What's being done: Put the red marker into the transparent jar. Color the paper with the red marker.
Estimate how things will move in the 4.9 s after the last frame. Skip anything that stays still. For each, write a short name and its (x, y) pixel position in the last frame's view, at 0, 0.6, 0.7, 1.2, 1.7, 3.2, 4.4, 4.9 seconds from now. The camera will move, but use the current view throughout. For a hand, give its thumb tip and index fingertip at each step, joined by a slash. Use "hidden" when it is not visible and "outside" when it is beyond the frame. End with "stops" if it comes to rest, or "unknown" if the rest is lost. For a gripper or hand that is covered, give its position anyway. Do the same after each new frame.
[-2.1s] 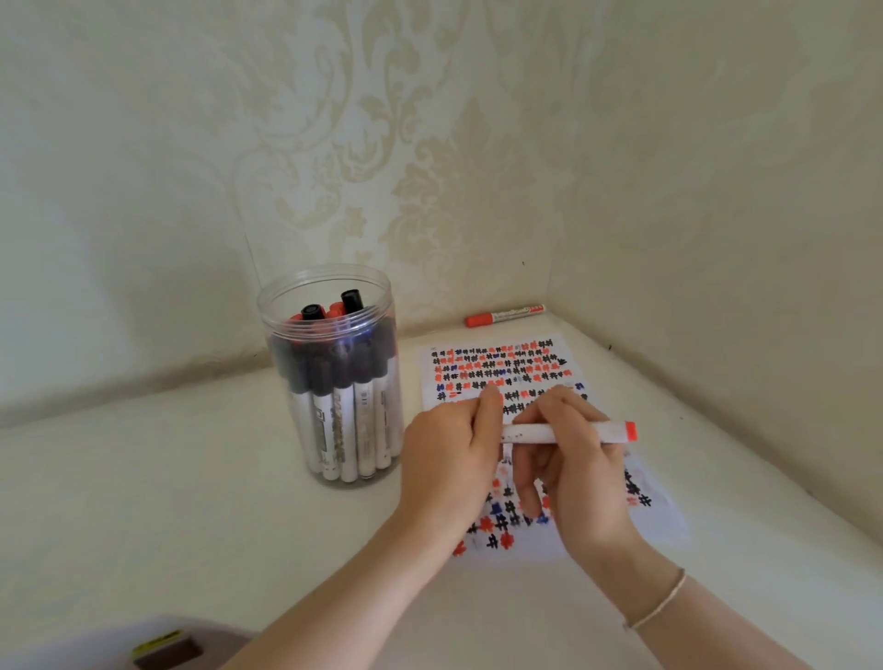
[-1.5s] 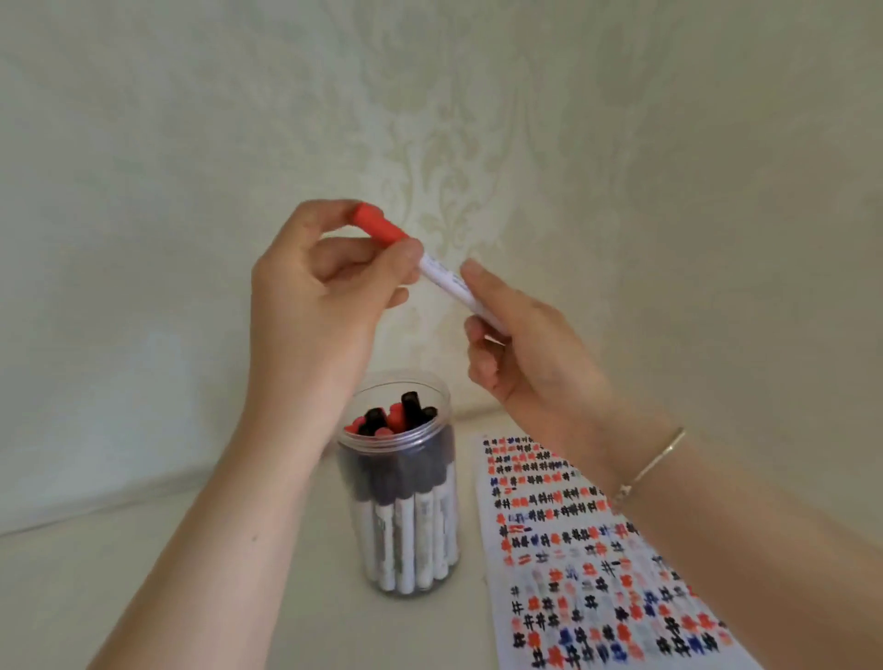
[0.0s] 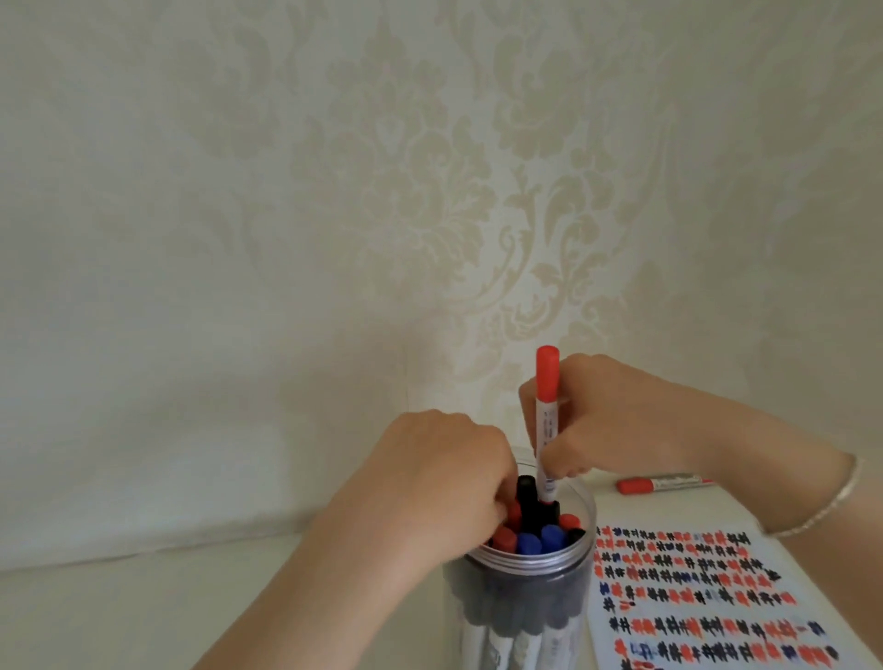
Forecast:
white marker with red cap: (548, 426) (528, 435) (528, 456) (518, 467) hidden hidden hidden hidden
white marker with red stripe: (668, 483) (668, 483) (668, 483) (482, 385) (571, 396) (735, 422) (796, 660) outside
red marker cap: (635, 486) (635, 486) (635, 486) (453, 398) hidden hidden outside outside
left hand: (502, 476)/(512, 477) (493, 493)/(548, 507) (487, 492)/(545, 507) (482, 491)/(547, 513) (473, 446)/(508, 488) (730, 439)/(669, 447) outside outside
right hand: (539, 469)/(544, 447) (511, 492)/(515, 476) (509, 503)/(518, 486) (496, 473)/(491, 441) (514, 480)/(501, 483) (724, 422)/(722, 379) outside outside

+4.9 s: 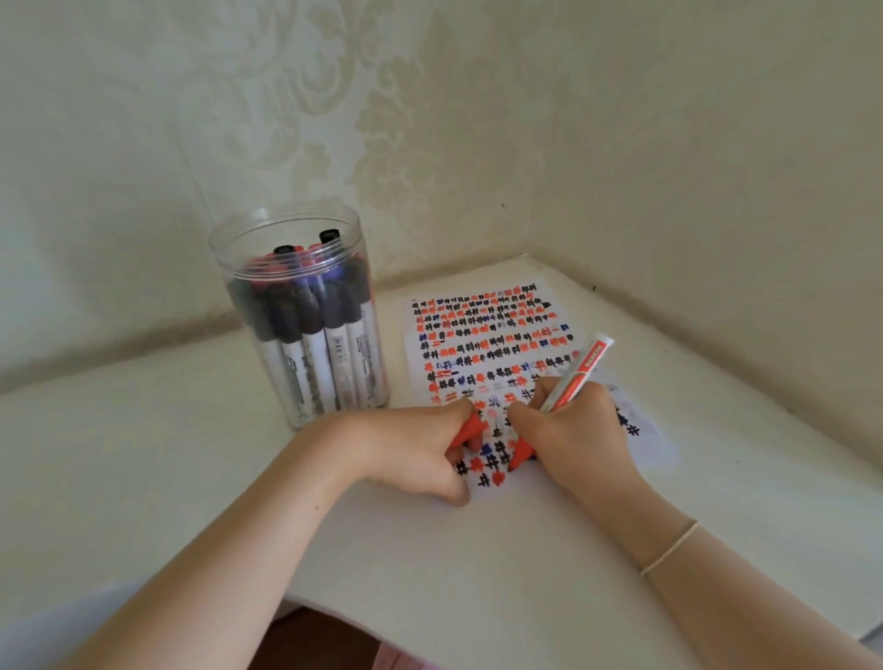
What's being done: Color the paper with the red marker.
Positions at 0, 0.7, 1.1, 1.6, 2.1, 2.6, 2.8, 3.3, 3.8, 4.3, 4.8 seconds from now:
white marker with red stripe: (564, 395) (559, 395) (560, 394) (590, 373) (599, 314) (531, 319) (503, 349) (511, 381) (522, 372) (286, 89) (292, 150)
red marker cap: (468, 431) (469, 432) (469, 432) (466, 426) (470, 370) hidden hidden hidden hidden outside (272, 73)
left hand: (469, 497)/(470, 454) (472, 498)/(476, 454) (472, 497)/(476, 454) (477, 471)/(483, 450) (500, 381)/(506, 392) (503, 345)/(521, 351) (493, 361)/(493, 385) (523, 315)/(485, 375) (518, 315)/(504, 355) outside (325, 228)/(327, 131)
right hand: (516, 413)/(543, 420) (523, 412)/(551, 422) (519, 415)/(538, 424) (523, 379)/(551, 394) (530, 299)/(549, 323) (472, 305)/(491, 327) (525, 305)/(518, 312) (512, 388)/(509, 389) (509, 374)/(508, 368) (318, 82)/outside (275, 129)/(224, 25)

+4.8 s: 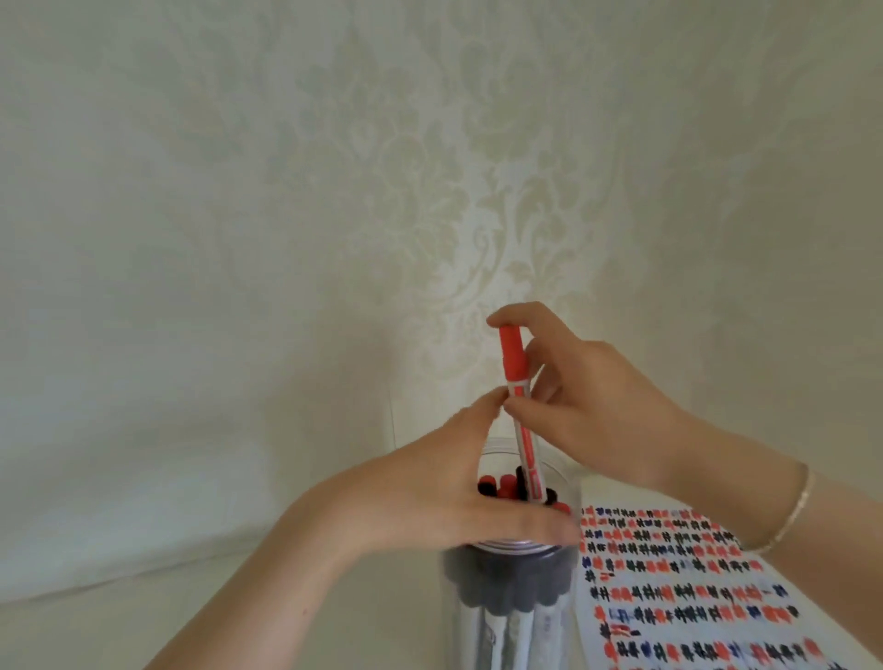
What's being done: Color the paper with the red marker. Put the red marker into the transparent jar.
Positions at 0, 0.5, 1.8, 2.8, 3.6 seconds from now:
white marker with red stripe: (523, 414) (526, 457) (579, 588) (546, 530) hidden
red marker cap: (513, 351) (531, 393) (579, 588) (546, 530) hidden
transparent jar of markers: (510, 573) (516, 599) (562, 654) (543, 626) (505, 598)
left hand: (584, 528)/(548, 390) (590, 577)/(521, 422) outside/(592, 512) outside/(571, 474) (572, 557)/(537, 506)
right hand: (504, 390)/(484, 320) (518, 408)/(504, 369) (549, 577)/(518, 476) (555, 531)/(545, 537) (529, 482)/(495, 467)

